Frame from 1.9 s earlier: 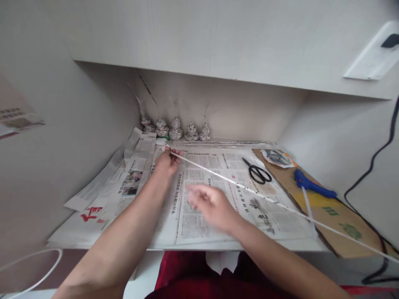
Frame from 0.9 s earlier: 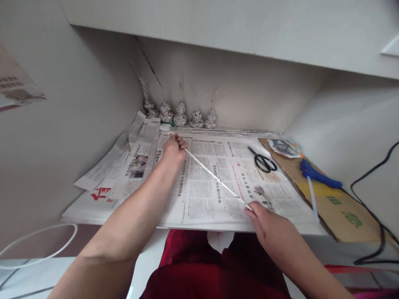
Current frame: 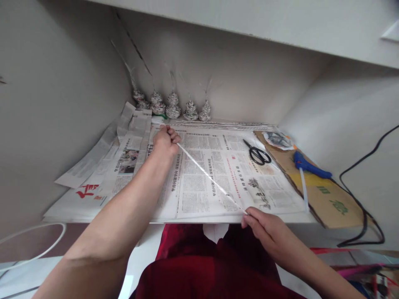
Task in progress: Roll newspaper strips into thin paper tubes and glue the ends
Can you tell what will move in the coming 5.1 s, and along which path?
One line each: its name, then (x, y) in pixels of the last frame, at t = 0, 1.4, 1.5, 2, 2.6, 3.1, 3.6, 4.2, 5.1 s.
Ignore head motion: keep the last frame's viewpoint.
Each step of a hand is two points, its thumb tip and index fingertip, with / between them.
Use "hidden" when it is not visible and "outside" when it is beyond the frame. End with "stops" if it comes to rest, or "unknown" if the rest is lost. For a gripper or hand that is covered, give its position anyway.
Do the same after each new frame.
thin rolled newspaper tube: (236, 203) (215, 184) (226, 197) (216, 182) (220, 192) (220, 190) (227, 188) (222, 173) (225, 193)
left hand: (163, 124)/(168, 128) (169, 124)/(173, 129) (169, 124)/(173, 129) (172, 123)/(176, 128) (178, 124)/(179, 128) (181, 123)/(183, 128) (188, 124)/(192, 126) (190, 125)/(194, 127) (182, 123)/(188, 130)
right hand: (247, 216)/(249, 229) (218, 185)/(217, 194) (218, 184)/(218, 195) (217, 182)/(216, 191) (217, 180)/(217, 194) (214, 174)/(215, 187) (220, 173)/(220, 184) (221, 175)/(222, 184) (211, 168)/(210, 178)

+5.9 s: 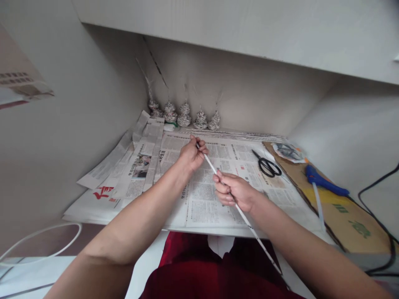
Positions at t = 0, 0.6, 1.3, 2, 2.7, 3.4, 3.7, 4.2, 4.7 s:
thin rolled newspaper tube: (236, 204) (235, 206) (241, 200) (245, 220) (249, 215) (235, 200) (233, 194) (232, 194) (255, 213)
left hand: (192, 136)/(198, 141) (191, 134)/(198, 140) (180, 131)/(186, 137) (176, 130)/(184, 137) (178, 132)/(185, 138) (180, 130)/(187, 138) (181, 131)/(188, 137) (184, 130)/(191, 138) (177, 133)/(185, 138)
right hand: (217, 173)/(216, 185) (214, 172)/(213, 181) (238, 204)/(243, 215) (264, 232)/(259, 255) (261, 226)/(254, 240) (235, 204)/(234, 212) (237, 199)/(236, 209) (234, 198)/(235, 208) (260, 225)/(260, 223)

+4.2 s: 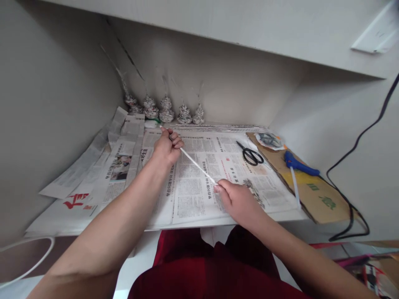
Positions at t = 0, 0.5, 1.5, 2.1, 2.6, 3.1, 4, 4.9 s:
thin rolled newspaper tube: (216, 184) (238, 199) (236, 206) (233, 201) (225, 188) (221, 187) (222, 197) (224, 201)
left hand: (163, 124)/(171, 132) (157, 127)/(165, 132) (161, 127)/(167, 133) (166, 131)/(172, 133) (167, 129)/(173, 133) (168, 130)/(174, 134) (175, 130)/(180, 135) (181, 134)/(187, 140)
right hand: (217, 188)/(219, 197) (243, 209)/(243, 208) (249, 213)/(240, 230) (225, 188)/(220, 198) (224, 191)/(225, 199) (221, 185)/(220, 193) (207, 175)/(207, 185) (204, 169)/(205, 179)

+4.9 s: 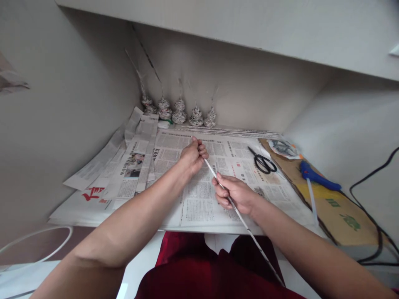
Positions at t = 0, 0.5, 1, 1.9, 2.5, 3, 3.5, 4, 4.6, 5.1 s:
thin rolled newspaper tube: (236, 208) (234, 208) (234, 208) (238, 199) (241, 198) (242, 197) (242, 200) (243, 198) (244, 197) (247, 206)
left hand: (195, 136)/(200, 143) (196, 136)/(203, 145) (196, 137)/(204, 146) (207, 141)/(210, 148) (214, 147)/(216, 148) (218, 147)/(218, 149) (219, 150)/(217, 153) (220, 153)/(219, 150) (220, 153)/(218, 152) (229, 164)/(225, 159)
right hand: (217, 173)/(216, 184) (215, 172)/(216, 182) (211, 171)/(212, 180) (216, 162)/(214, 170) (217, 163)/(217, 169) (219, 161)/(217, 168) (215, 167)/(220, 175) (219, 161)/(217, 171) (224, 156)/(223, 165) (224, 157)/(225, 162)

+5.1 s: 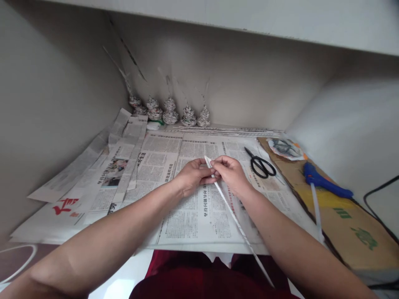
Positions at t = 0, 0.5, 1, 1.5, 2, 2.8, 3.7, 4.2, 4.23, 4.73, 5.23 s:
thin rolled newspaper tube: (236, 219) (236, 219) (238, 229) (239, 231) (240, 232) (239, 231) (240, 232) (241, 234) (241, 234) (242, 235) (247, 242)
blue hot glue gun: (322, 181) (322, 181) (321, 179) (315, 181) (250, 194) (245, 196) (250, 197) (248, 200) (248, 200) (255, 198) (346, 206)
left hand: (217, 170)/(214, 164) (215, 168)/(213, 168) (216, 168)/(216, 168) (216, 170)/(218, 168) (222, 174)/(222, 168) (223, 176)/(222, 168) (222, 177)/(224, 166) (224, 177)/(226, 165) (224, 178)/(226, 165) (224, 177)/(226, 163) (224, 177)/(223, 172)
right hand: (211, 162)/(214, 167) (213, 160)/(217, 164) (324, 186)/(317, 174) (306, 190)/(301, 183) (251, 204)/(247, 194) (246, 203)/(247, 201) (249, 203)/(251, 202) (247, 206)/(249, 208) (247, 206)/(250, 207) (255, 205)/(254, 203) (345, 212)/(348, 206)

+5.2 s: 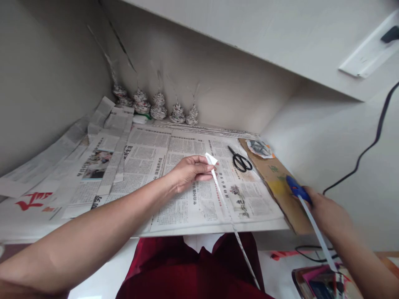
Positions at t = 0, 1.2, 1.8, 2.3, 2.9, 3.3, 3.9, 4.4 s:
thin rolled newspaper tube: (231, 219) (231, 216) (235, 212) (235, 215) (234, 215) (229, 216) (233, 212) (259, 202)
blue hot glue gun: (297, 190) (283, 178) stops
left hand: (213, 168)/(212, 165) (213, 167)/(215, 162) (212, 165)/(210, 162) (212, 165)/(212, 162) (211, 164)/(210, 162) (212, 164)/(215, 163) (209, 159)/(208, 159) (191, 147)/(194, 145)
right hand: (297, 195)/(299, 191) (220, 182)/(213, 189) (218, 186)/(214, 188) (221, 184)/(213, 190) (218, 185)/(212, 191) (220, 183)/(211, 193) (225, 190)/(216, 199) (252, 191)/(251, 202)

